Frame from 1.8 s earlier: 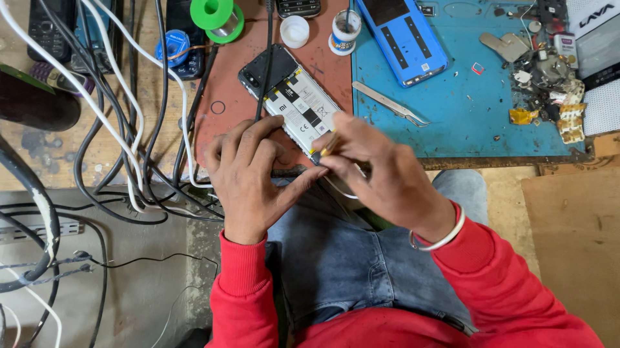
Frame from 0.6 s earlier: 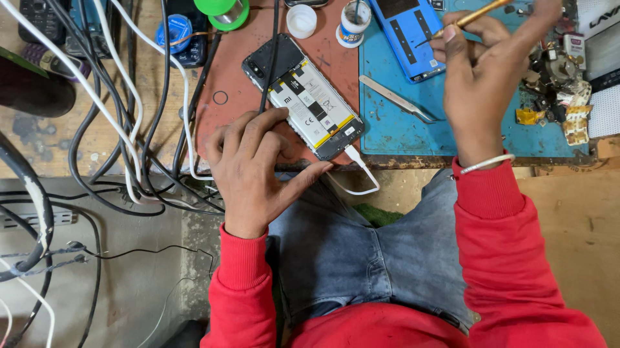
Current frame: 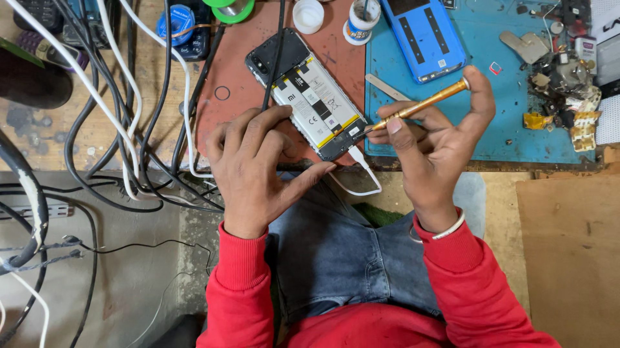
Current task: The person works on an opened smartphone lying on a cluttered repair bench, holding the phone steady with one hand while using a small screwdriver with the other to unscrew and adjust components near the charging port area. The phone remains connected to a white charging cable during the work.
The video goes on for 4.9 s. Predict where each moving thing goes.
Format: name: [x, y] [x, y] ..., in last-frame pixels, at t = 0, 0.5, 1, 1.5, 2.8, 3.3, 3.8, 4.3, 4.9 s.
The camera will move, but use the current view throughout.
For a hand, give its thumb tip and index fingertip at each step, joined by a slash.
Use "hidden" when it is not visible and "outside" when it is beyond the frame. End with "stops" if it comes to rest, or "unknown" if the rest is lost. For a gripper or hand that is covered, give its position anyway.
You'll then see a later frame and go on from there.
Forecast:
gold precision screwdriver: [418, 106] [417, 106] [419, 106] [418, 108] [377, 113] [384, 113] [386, 114] [411, 108] [488, 17]
right hand: [394, 119]/[468, 73] [392, 119]/[462, 75] [395, 119]/[466, 75] [392, 121]/[465, 80] [358, 143]/[397, 86] [361, 134]/[402, 79] [364, 128]/[414, 81] [391, 125]/[463, 76] [475, 40]/[542, 9]

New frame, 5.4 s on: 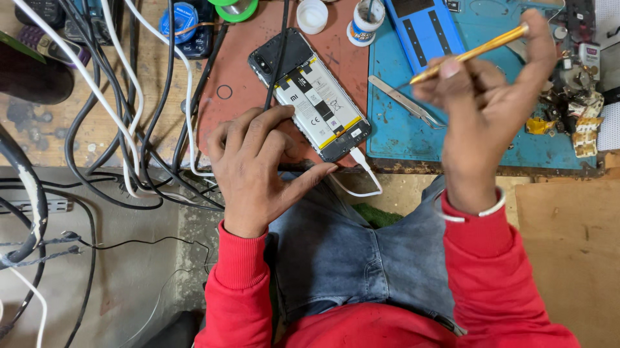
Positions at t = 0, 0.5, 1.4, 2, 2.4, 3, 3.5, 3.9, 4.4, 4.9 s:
gold precision screwdriver: [467, 55] [408, 108] [409, 120] [377, 118] [376, 124] [372, 127] [372, 124] [373, 121] [369, 125] [363, 133]
left hand: [332, 163]/[285, 159] [332, 163]/[285, 157] [331, 163]/[284, 159] [332, 164]/[287, 150] [329, 165]/[287, 147] [331, 163]/[289, 145] [333, 162]/[286, 150] [332, 165]/[289, 146] [331, 165]/[289, 143] [331, 164]/[284, 158]
right hand: [453, 74]/[524, 34] [398, 117]/[446, 78] [388, 133]/[451, 94] [358, 144]/[394, 92] [354, 143]/[394, 95] [357, 156]/[389, 105] [353, 145]/[391, 95] [350, 151]/[394, 95] [355, 149]/[387, 104] [352, 149]/[384, 111]

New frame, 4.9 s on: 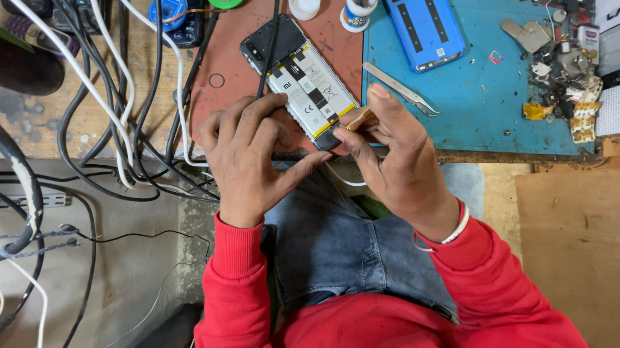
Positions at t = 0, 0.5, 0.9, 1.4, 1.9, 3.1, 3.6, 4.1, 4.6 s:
gold precision screwdriver: [356, 120] [374, 97] [346, 106] [385, 86] [378, 93] [377, 101] [415, 75] [395, 79] [416, 81]
right hand: [347, 137]/[377, 95] [355, 126]/[409, 53] [334, 127]/[366, 80] [360, 112]/[425, 49] [356, 116]/[411, 52] [354, 122]/[400, 64] [376, 100]/[456, 42] [369, 99]/[453, 41] [376, 101]/[458, 51]

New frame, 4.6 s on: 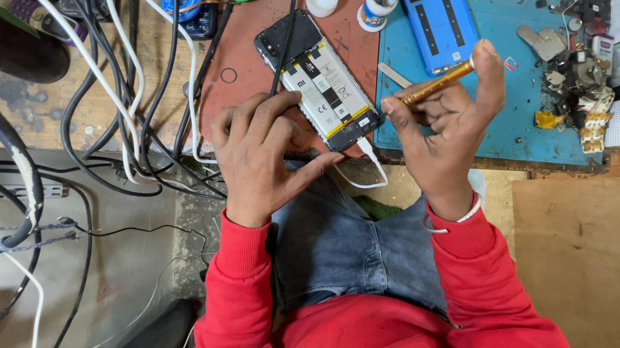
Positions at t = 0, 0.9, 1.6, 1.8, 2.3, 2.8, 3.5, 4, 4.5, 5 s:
gold precision screwdriver: [434, 85] [405, 96] [422, 83] [426, 82] [403, 100] [352, 117] [360, 118] [401, 111] [359, 123] [419, 137]
opened smartphone with exposed battery: [317, 80] [317, 81] [317, 81] [316, 80] [316, 81] [314, 79] [316, 81] [317, 81] [316, 82] [351, 111]
white charging cable: [386, 181] [386, 181] [386, 181] [386, 181] [386, 181] [386, 181] [386, 181] [386, 181] [386, 181] [419, 152]
left hand: [337, 152]/[289, 147] [336, 152]/[288, 146] [337, 153]/[289, 145] [337, 153]/[289, 146] [338, 152]/[290, 144] [335, 150]/[291, 141] [335, 150]/[291, 141] [338, 151]/[291, 142] [299, 138]/[290, 116] [308, 127]/[284, 109]
right hand: [389, 103]/[482, 57] [378, 116]/[445, 60] [388, 108]/[468, 44] [395, 106]/[479, 42] [372, 126]/[448, 61] [331, 137]/[373, 84] [338, 139]/[383, 87] [372, 127]/[440, 68] [322, 151]/[381, 71] [374, 167]/[441, 75]

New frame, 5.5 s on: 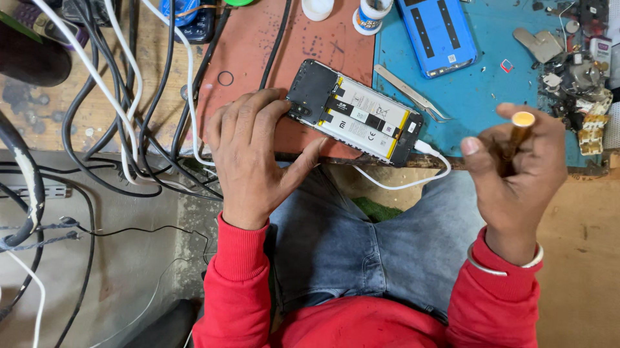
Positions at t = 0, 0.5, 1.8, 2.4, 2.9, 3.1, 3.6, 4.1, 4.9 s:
gold precision screwdriver: [513, 143] [532, 157] [422, 126] [385, 81] [252, 290] [263, 280] [264, 255] [397, 110] [372, 100]
left hand: [323, 139]/[285, 103] [324, 141]/[287, 100] [319, 149]/[288, 108] [319, 151]/[290, 117] stops
right hand: [466, 139]/[504, 117] [510, 165]/[524, 144] [378, 119]/[430, 87] [356, 104]/[443, 63] [253, 289]/[229, 267] [266, 295]/[244, 250] [278, 273]/[244, 233] [351, 129]/[441, 96] [348, 119]/[411, 78]

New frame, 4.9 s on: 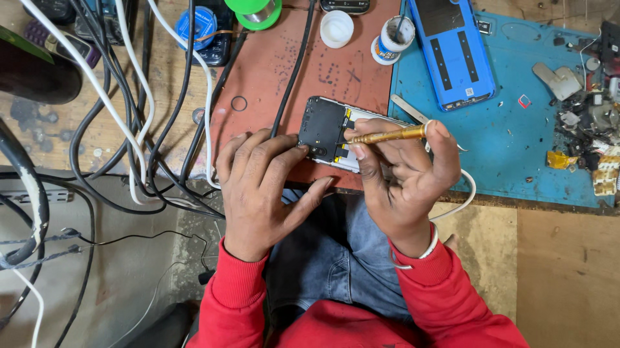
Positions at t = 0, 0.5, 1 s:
gold precision screwdriver: [387, 136] [358, 121] [375, 118]
right hand: [361, 149]/[432, 123] [340, 130]/[378, 101] [352, 135]/[404, 99]

